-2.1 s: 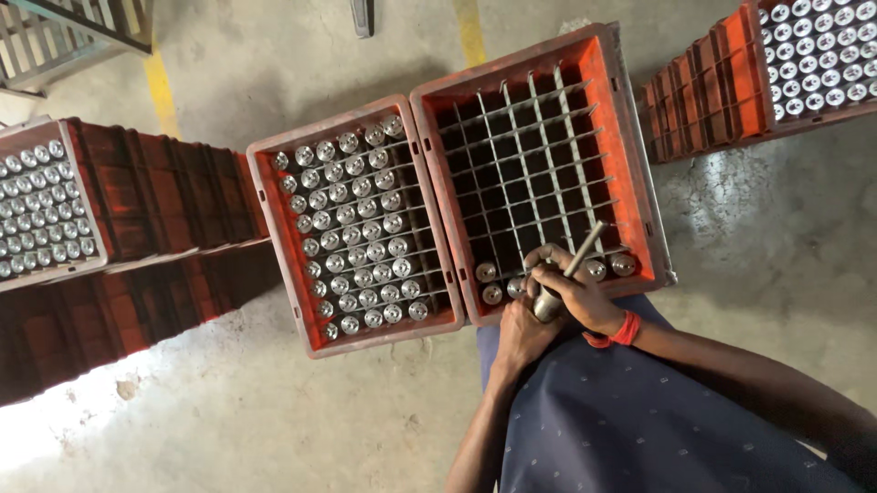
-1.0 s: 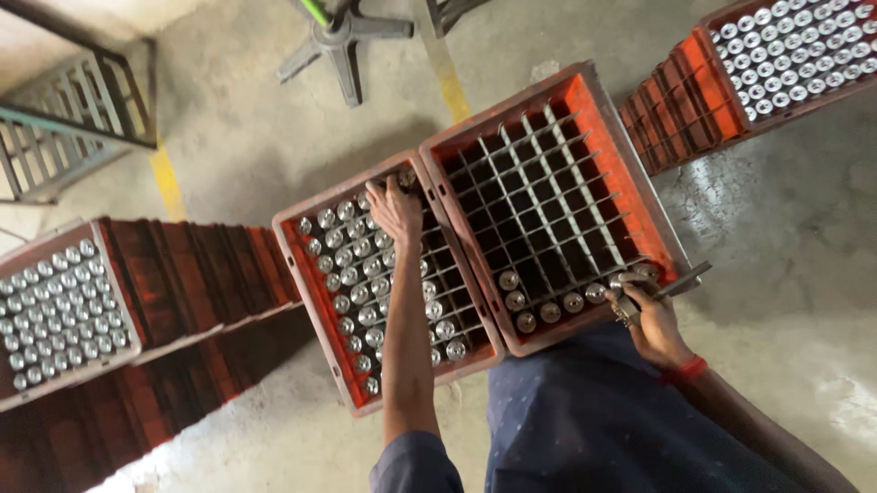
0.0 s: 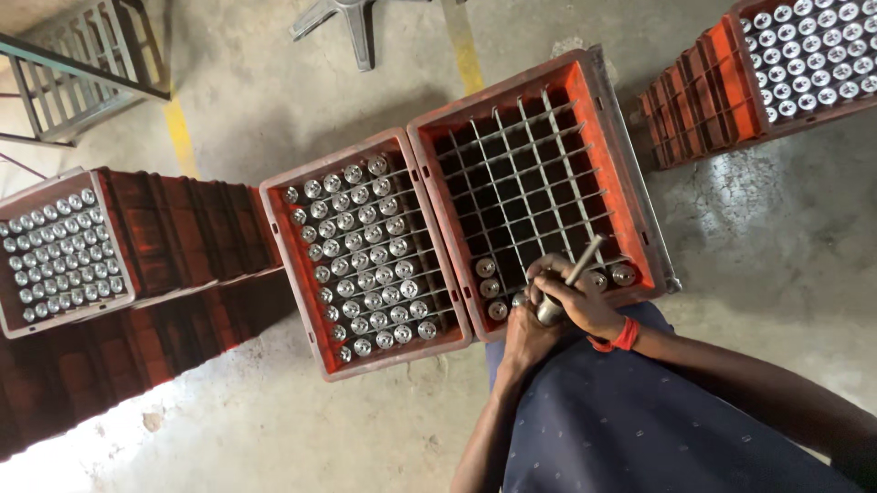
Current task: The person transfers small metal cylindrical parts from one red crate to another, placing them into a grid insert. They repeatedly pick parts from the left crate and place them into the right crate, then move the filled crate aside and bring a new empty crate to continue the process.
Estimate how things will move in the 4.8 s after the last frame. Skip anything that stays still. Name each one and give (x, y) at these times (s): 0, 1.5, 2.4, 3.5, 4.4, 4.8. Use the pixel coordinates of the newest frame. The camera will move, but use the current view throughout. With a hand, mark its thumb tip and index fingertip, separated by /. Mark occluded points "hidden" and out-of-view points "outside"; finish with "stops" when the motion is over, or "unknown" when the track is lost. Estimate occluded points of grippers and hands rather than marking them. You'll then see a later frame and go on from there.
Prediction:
metal gauge tool with long stem: (574, 273) (591, 270) (594, 259) (606, 273) (592, 269) (637, 238)
small metal cylinder: (548, 310) (507, 258) stops
small metal cylinder: (418, 310) (430, 303) (567, 304) (513, 278) stops
small metal cylinder: (426, 329) (426, 329) (426, 329) (430, 324) (558, 299) (543, 281)
left hand: (566, 316)/(551, 297) (465, 298)/(455, 283) (578, 321)/(564, 296) (454, 324)/(426, 322) (571, 312)/(557, 293) (546, 295)/(528, 269)
right hand: (539, 277)/(532, 275) (557, 271)/(553, 265) (565, 264)/(559, 258) (574, 273)/(571, 265) (557, 261)/(553, 256) (606, 235)/(603, 230)

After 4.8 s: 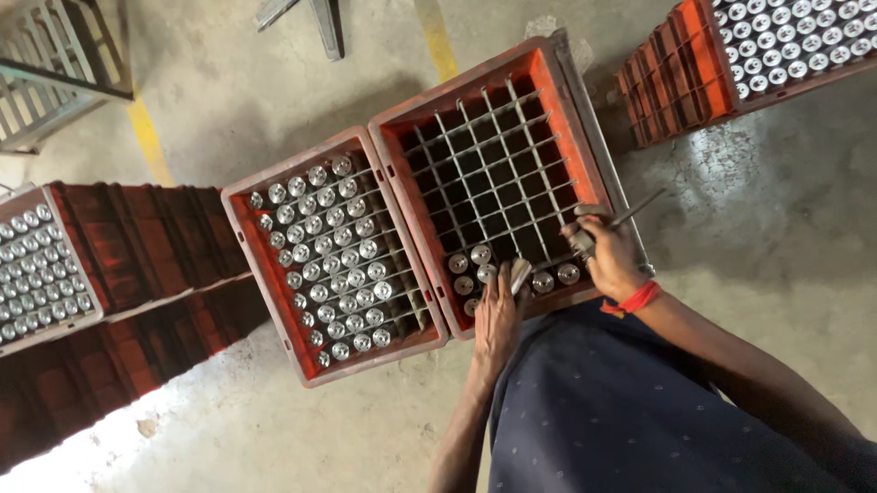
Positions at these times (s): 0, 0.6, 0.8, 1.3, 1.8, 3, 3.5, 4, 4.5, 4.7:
metal gauge tool with long stem: (612, 223) (615, 252) (593, 247) (564, 253) (582, 245) (594, 264) (560, 250) (608, 227) (625, 250) (626, 255)
small metal cylinder: (518, 275) (501, 246) stops
small metal cylinder: (382, 290) (382, 290) (390, 289) (482, 286) (552, 293) (509, 264) stops
small metal cylinder: (375, 271) (375, 271) (375, 271) (375, 271) (375, 271) (374, 278) (517, 297) (534, 276) (533, 260) (533, 257)
left hand: (524, 286)/(506, 260) (417, 294)/(406, 285) (408, 286)/(385, 277) (513, 288)/(502, 281) (565, 309)/(548, 281) (397, 278)/(373, 270) (531, 300)/(520, 290) (541, 286)/(528, 264) (517, 267)/(520, 243) (386, 259)/(366, 254)
right hand: (582, 222)/(579, 217) (583, 245)/(579, 239) (564, 247)/(560, 242) (528, 253)/(524, 248) (556, 247)/(550, 242) (560, 262)/(558, 254) (527, 253)/(523, 248) (579, 222)/(576, 216) (598, 238)/(595, 231) (597, 249)/(593, 242)

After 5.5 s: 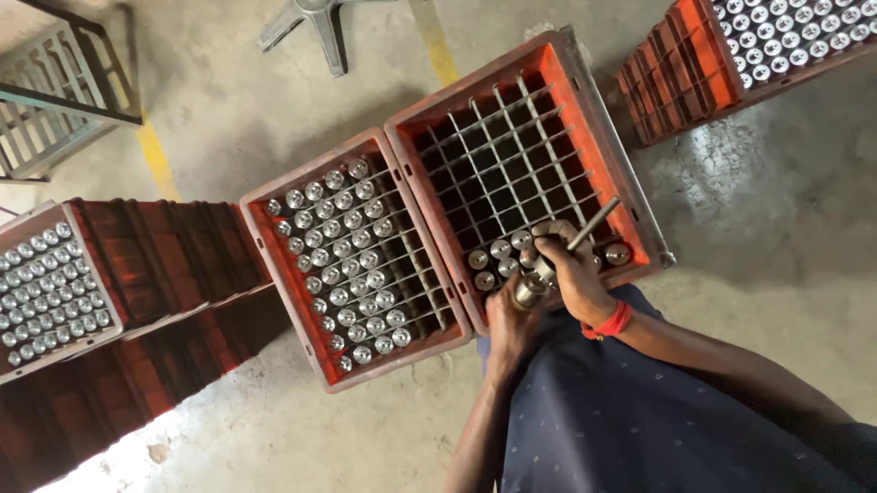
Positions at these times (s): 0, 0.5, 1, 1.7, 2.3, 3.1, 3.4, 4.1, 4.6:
metal gauge tool with long stem: (574, 242) (626, 216) (650, 241) (589, 255) (601, 237) (668, 254) (638, 258) (595, 249) (623, 241)
small metal cylinder: (529, 290) (551, 260) (544, 230) stops
small metal cylinder: (382, 227) (382, 227) (382, 227) (436, 265) (571, 282) (566, 218) stops
small metal cylinder: (373, 208) (373, 208) (373, 208) (373, 208) (373, 208) (373, 208) (374, 212) (560, 294) (597, 278)
left hand: (543, 295)/(528, 276) (562, 282)/(545, 250) (438, 257)/(439, 258) (467, 257)/(460, 265) (589, 298)/(568, 271) (408, 218)/(393, 222) (397, 205)/(372, 196) (577, 305)/(564, 288) (599, 302)/(586, 282)
right hand: (542, 246)/(537, 243) (596, 212)/(591, 205) (618, 234)/(617, 226) (558, 257)/(555, 251) (572, 236)/(566, 232) (636, 243)/(634, 235) (607, 254)/(607, 247) (561, 247)/(558, 243) (589, 246)/(581, 241)

